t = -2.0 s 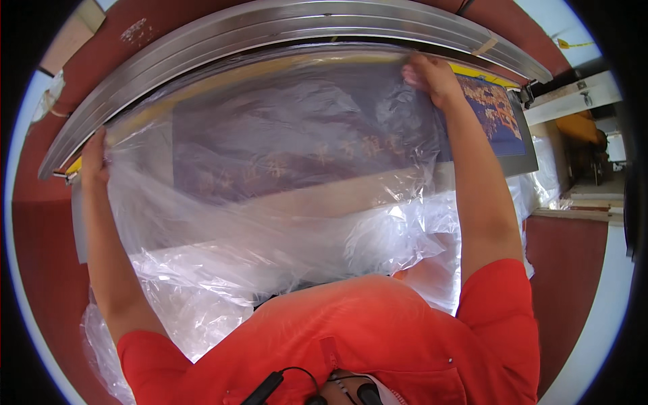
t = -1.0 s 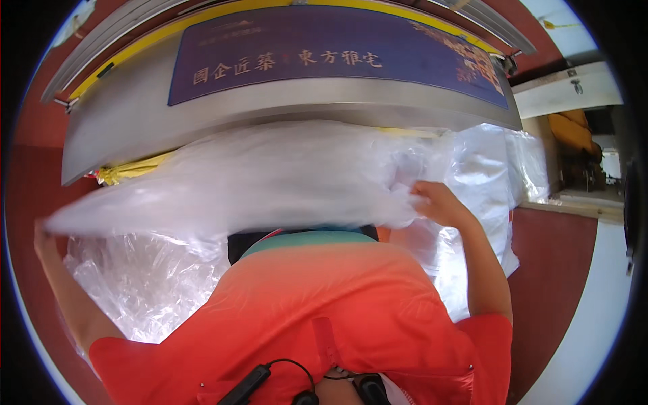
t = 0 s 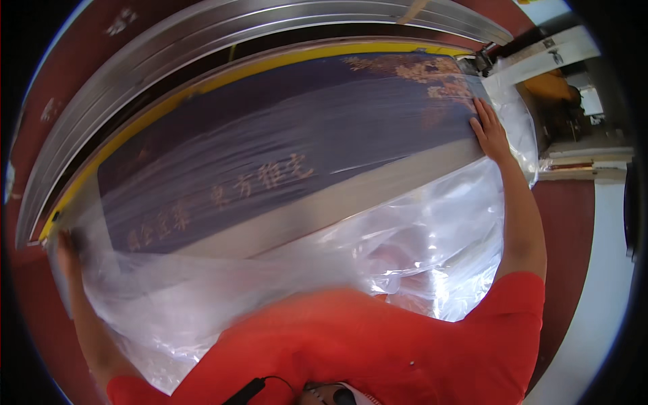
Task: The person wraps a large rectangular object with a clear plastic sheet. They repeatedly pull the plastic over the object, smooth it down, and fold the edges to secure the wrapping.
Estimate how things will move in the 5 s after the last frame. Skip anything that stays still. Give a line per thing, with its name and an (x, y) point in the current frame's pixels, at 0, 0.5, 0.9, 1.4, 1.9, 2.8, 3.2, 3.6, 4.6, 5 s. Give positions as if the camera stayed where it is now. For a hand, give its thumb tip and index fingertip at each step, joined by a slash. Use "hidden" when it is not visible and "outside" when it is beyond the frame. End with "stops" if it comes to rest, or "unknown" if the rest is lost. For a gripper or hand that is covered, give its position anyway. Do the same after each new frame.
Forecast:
clear plastic sheet: (294, 218) (342, 203) (333, 214) (313, 225) (358, 240) (307, 238) (233, 270) (194, 280) (208, 240) (186, 265)
left hand: (64, 237)/(62, 232) (78, 239)/(68, 230) (77, 256)/(70, 244) (84, 265)/(69, 245) (163, 258)/(187, 209) (46, 151)/(41, 134) (60, 255)/(58, 240) (100, 253)/(85, 239) (82, 239)/(82, 251) (74, 234)/(79, 246)
right hand: (473, 120)/(481, 100) (531, 126)/(525, 129) (427, 206)/(438, 201) (441, 226)/(442, 222) (412, 255)/(410, 249) (519, 212)/(529, 193) (327, 179)/(319, 137) (309, 154)/(299, 114) unknown

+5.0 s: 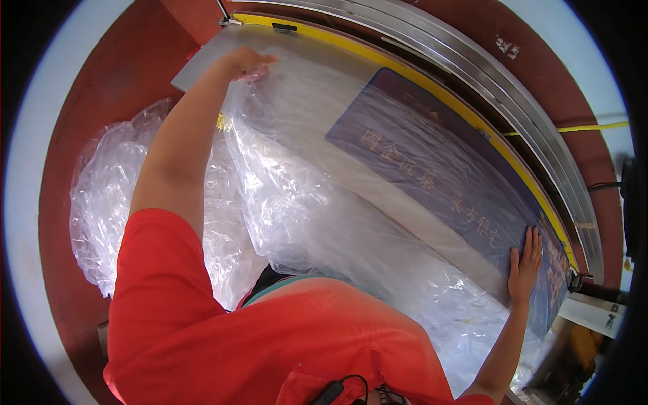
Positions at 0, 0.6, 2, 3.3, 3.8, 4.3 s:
clear plastic sheet: (359, 197) (387, 216) (405, 201) (399, 204) (442, 254) (396, 233)
left hand: (275, 56)/(266, 66) (230, 57)/(225, 60) (274, 21)/(270, 26) (274, 30)/(275, 24) (388, 131)/(378, 130) (230, 76)/(220, 81)
right hand: (518, 249)/(532, 230) (505, 228)/(520, 207) (552, 207)/(547, 213) (513, 183)/(509, 184) (518, 223)/(528, 228) (494, 253)/(507, 241)

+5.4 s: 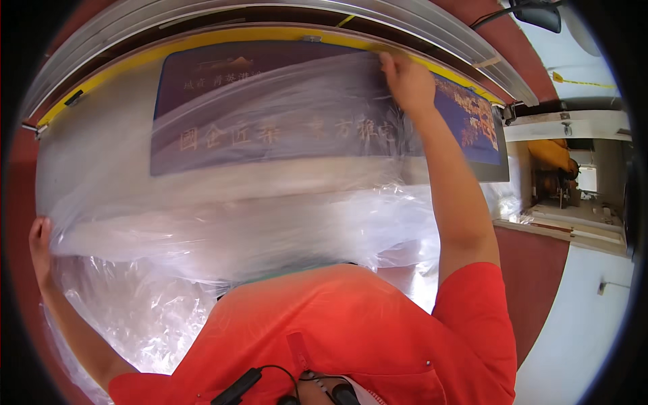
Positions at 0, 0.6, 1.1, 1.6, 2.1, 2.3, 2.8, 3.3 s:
clear plastic sheet: (268, 187) (246, 169) (249, 152) (251, 154) (232, 201) (231, 194) (337, 219) (345, 207)
left hand: (47, 219)/(46, 227) (50, 133)/(55, 136) (81, 78)/(86, 88) (81, 80)/(93, 79) (59, 202)/(62, 211) (36, 194)/(40, 198) unknown
right hand: (379, 67)/(392, 60) (437, 69)/(436, 79) (453, 67)/(445, 74) (457, 67)/(445, 70) (462, 70)/(461, 71) (290, 258)/(290, 240) (577, 184)/(592, 183) (302, 230)/(284, 219)

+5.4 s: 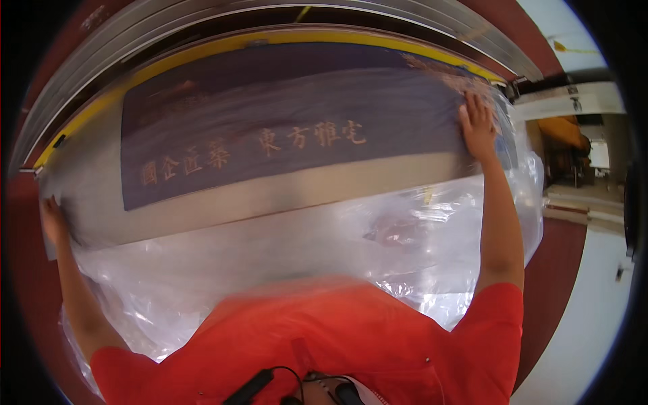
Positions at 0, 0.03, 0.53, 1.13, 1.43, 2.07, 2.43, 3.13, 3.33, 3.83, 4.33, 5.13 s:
clear plastic sheet: (294, 208) (289, 207) (180, 243) (144, 254) (205, 244) (313, 238) (298, 207) (283, 218) (283, 221) (281, 196) (248, 168) (241, 181)
left hand: (53, 198)/(52, 199) (52, 198)/(51, 198) (53, 185)/(56, 192) (57, 183)/(60, 184) (61, 177)/(62, 180) (59, 178)/(56, 177) (61, 174)/(55, 177) (53, 213)/(52, 211) (33, 234)/(42, 222) (41, 190)/(43, 190) (48, 148)/(54, 151) (24, 181)/(28, 179)
right hand: (470, 119)/(478, 103) (467, 112)/(474, 96) (407, 63)/(398, 58) (201, 301)/(223, 285) (544, 202)/(543, 201) (591, 196)/(597, 199) (491, 165)/(494, 147) (433, 139)/(446, 120) (452, 105)/(455, 106) (459, 100)/(460, 108) (451, 51)/(453, 63) (410, 52)/(407, 58)

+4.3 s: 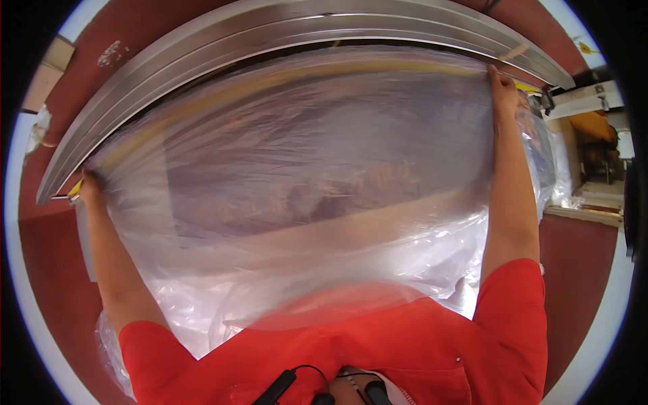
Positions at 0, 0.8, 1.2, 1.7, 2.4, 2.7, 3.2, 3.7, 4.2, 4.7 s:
clear plastic sheet: (304, 197) (297, 209) (347, 216) (356, 241) (374, 209) (323, 248) (249, 278) (260, 250) (210, 299) (302, 294)
left hand: (85, 170)/(92, 172) (60, 201)/(65, 198) (308, 77)/(296, 74) (144, 191)/(145, 185) (94, 172)/(92, 173) (98, 215)/(95, 217) (94, 215)/(95, 218) (97, 204)/(97, 205) (98, 212)/(98, 213) (97, 197)/(95, 198)
right hand: (492, 67)/(494, 78) (458, 78)/(454, 81) (430, 95)/(426, 93) (381, 166)/(391, 159) unknown

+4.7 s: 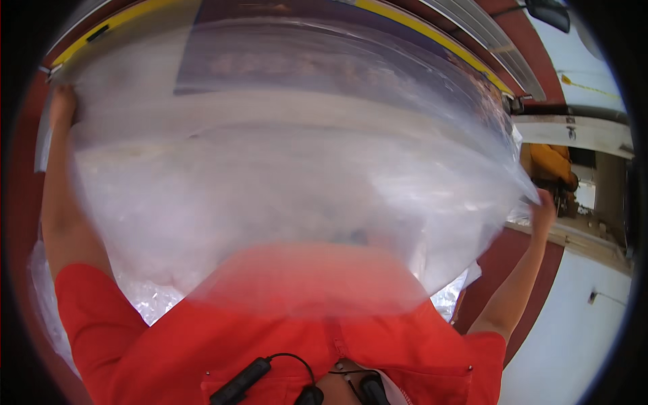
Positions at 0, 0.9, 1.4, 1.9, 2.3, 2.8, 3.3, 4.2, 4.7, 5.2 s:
clear plastic sheet: (299, 172) (322, 152) (310, 147) (316, 155) (323, 157) (316, 113) (305, 103) (303, 131) (369, 146) (326, 180)
left hand: (68, 84)/(64, 89) (57, 105)/(53, 112) (49, 118)/(45, 125) (45, 133)/(44, 133) unknown
right hand: (534, 195)/(535, 193) (480, 126)/(492, 117) (434, 89)/(452, 70) (446, 100)/(457, 92) (456, 83)/(459, 86) (483, 67)/(484, 74) (481, 65)/(479, 72) (416, 43)/(410, 45) (407, 74)/(405, 76) (495, 179)/(490, 170)

